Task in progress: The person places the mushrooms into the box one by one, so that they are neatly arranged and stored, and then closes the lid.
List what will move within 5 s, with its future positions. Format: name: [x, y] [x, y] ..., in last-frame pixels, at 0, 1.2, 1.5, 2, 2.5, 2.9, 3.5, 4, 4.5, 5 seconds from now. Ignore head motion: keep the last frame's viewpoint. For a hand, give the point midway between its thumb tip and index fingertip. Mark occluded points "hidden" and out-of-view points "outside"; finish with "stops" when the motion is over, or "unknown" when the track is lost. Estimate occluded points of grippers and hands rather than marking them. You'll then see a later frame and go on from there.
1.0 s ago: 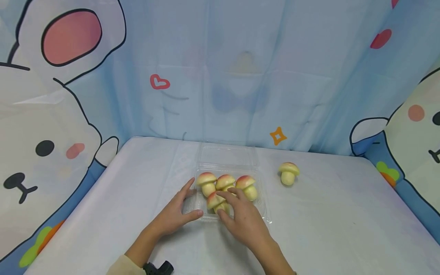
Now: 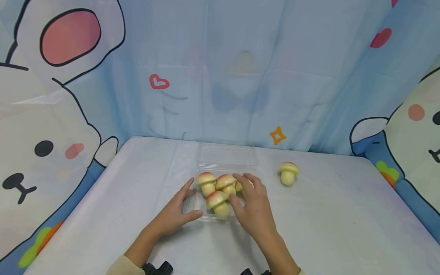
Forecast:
right hand: [245, 183] [269, 176] [273, 175] [278, 175] [285, 172] [289, 174] [292, 174] [294, 172] stops

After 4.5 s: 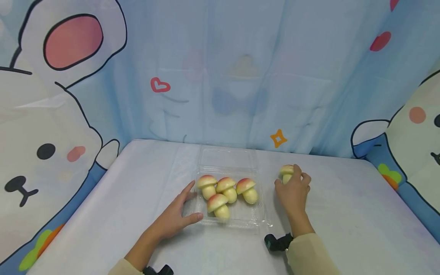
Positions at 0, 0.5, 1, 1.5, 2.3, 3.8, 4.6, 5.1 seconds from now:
yellow toy mushroom with red-tipped cap: [289, 175] [287, 174] [284, 175] [283, 175] [284, 178] [285, 178] [284, 182] [282, 182]
right hand: [299, 173] [296, 171] [295, 172] [295, 173] [298, 176] [297, 176] [297, 180] [295, 180]

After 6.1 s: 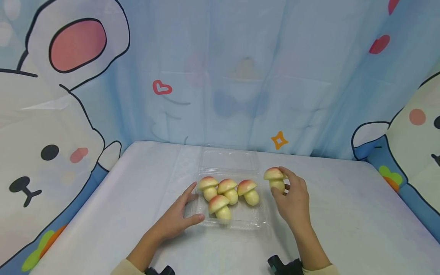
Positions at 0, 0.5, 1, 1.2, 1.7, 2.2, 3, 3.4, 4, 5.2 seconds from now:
yellow toy mushroom with red-tipped cap: [275, 179] [270, 178] [266, 180] [265, 180] [261, 182] [257, 185] [254, 186] [253, 187] [251, 190] [246, 197]
right hand: [288, 177] [284, 176] [279, 178] [278, 178] [274, 180] [269, 182] [267, 184] [266, 184] [264, 187] [257, 193]

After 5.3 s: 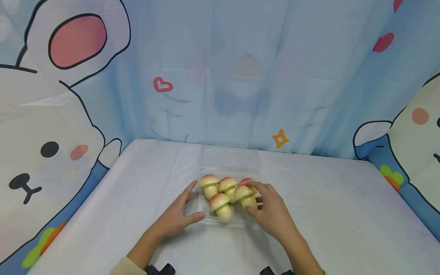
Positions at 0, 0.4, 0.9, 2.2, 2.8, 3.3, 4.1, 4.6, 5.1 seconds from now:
yellow toy mushroom with red-tipped cap: [245, 197] [243, 200] [242, 203] [242, 206] stops
right hand: [257, 193] [255, 196] [253, 199] [254, 201] [254, 202] [253, 201] [253, 202] [254, 199] [259, 193]

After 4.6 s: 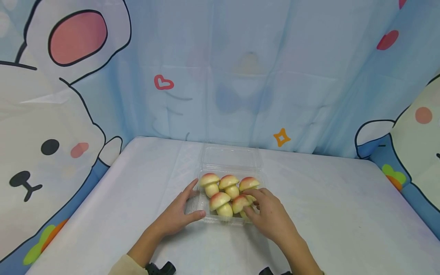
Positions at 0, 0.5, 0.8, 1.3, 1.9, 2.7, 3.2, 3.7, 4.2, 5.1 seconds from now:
right hand: [255, 198] [260, 192] [262, 189] [266, 182] [268, 174] [270, 169] [271, 166] stops

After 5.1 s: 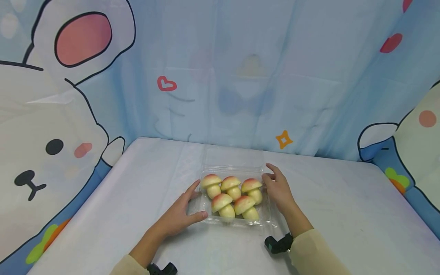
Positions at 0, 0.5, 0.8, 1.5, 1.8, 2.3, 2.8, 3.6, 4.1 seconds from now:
clear plastic hinged box lid: [234, 154] [234, 150] [234, 147] [236, 143] [236, 142] [236, 143] [236, 157] [233, 180] [232, 190]
right hand: [276, 168] [277, 167] [277, 168] [277, 168] [277, 168] [278, 169] [282, 172] [282, 173] [282, 176]

